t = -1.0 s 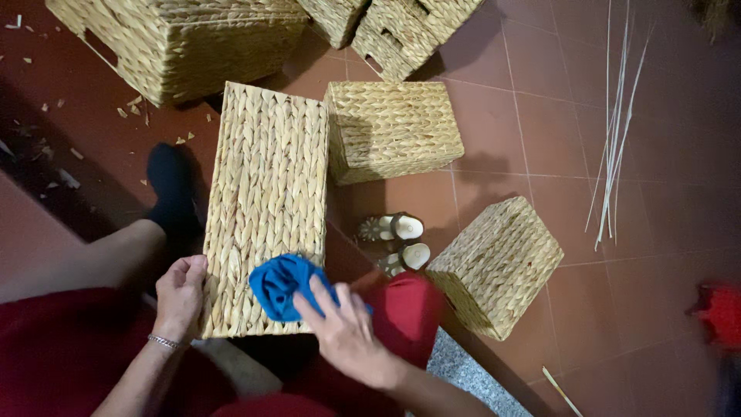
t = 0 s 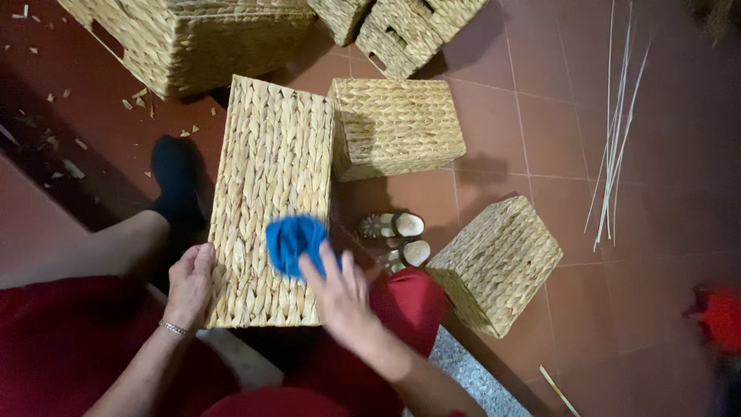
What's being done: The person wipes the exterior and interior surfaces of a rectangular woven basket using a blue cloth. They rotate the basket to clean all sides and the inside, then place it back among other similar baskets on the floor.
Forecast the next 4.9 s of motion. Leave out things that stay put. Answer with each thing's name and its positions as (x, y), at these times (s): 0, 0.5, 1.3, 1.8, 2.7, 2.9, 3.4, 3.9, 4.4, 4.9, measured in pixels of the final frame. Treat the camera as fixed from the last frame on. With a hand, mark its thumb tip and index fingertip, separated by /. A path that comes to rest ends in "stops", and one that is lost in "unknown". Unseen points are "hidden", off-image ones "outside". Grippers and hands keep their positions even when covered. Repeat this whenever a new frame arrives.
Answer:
rectangular woven basket: (271, 203) (268, 205) (263, 214) (278, 222) (262, 167) (299, 210) (291, 198) (293, 205) (290, 200) (290, 198)
blue cloth: (296, 246) (293, 219) (318, 213) (351, 237) (361, 247) (389, 228) (261, 264) (282, 104) (285, 280) (283, 279)
left hand: (207, 248)/(218, 256) (205, 254)/(212, 264) (208, 175)/(214, 178) (238, 127)/(243, 142) (192, 215)/(220, 204) (246, 232)/(256, 217) (228, 205)/(257, 211) (235, 207)/(255, 219) (225, 218)/(232, 234) (222, 243)/(231, 251)
right hand: (327, 286)/(303, 257) (330, 242)/(308, 219) (326, 247)/(324, 222) (351, 235)/(348, 221) (363, 241)/(357, 226) (389, 230)/(391, 211) (308, 280)/(285, 253) (312, 144)/(306, 117) (328, 325)/(305, 288) (327, 319)/(306, 283)

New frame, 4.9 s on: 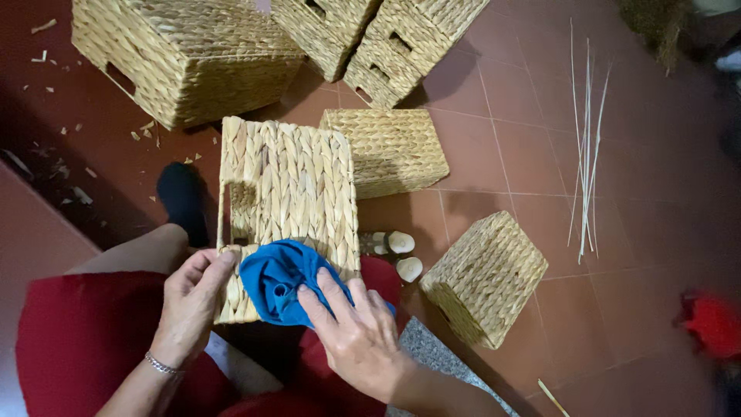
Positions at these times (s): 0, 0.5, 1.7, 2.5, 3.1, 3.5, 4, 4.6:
rectangular woven basket: (288, 215) (289, 220) (288, 223) (288, 214) (289, 219) (289, 214) (287, 220) (247, 224)
blue cloth: (286, 281) (292, 123) (274, 111) (262, 228) (281, 160) (281, 304) (300, 116) (276, 344)
left hand: (226, 258)/(234, 266) (226, 259)/(237, 265) (230, 261)/(243, 270) (227, 252)/(233, 256) (222, 253)/(229, 258) (220, 249)/(231, 257) (217, 254)/(227, 268) (157, 267)/(168, 263)
right hand: (326, 318)/(307, 284) (315, 152)/(317, 126) (303, 136)/(289, 108) (308, 245)/(290, 220) (302, 200)/(290, 175) (326, 335)/(304, 305) (319, 141)/(319, 120) (328, 356)/(321, 323)

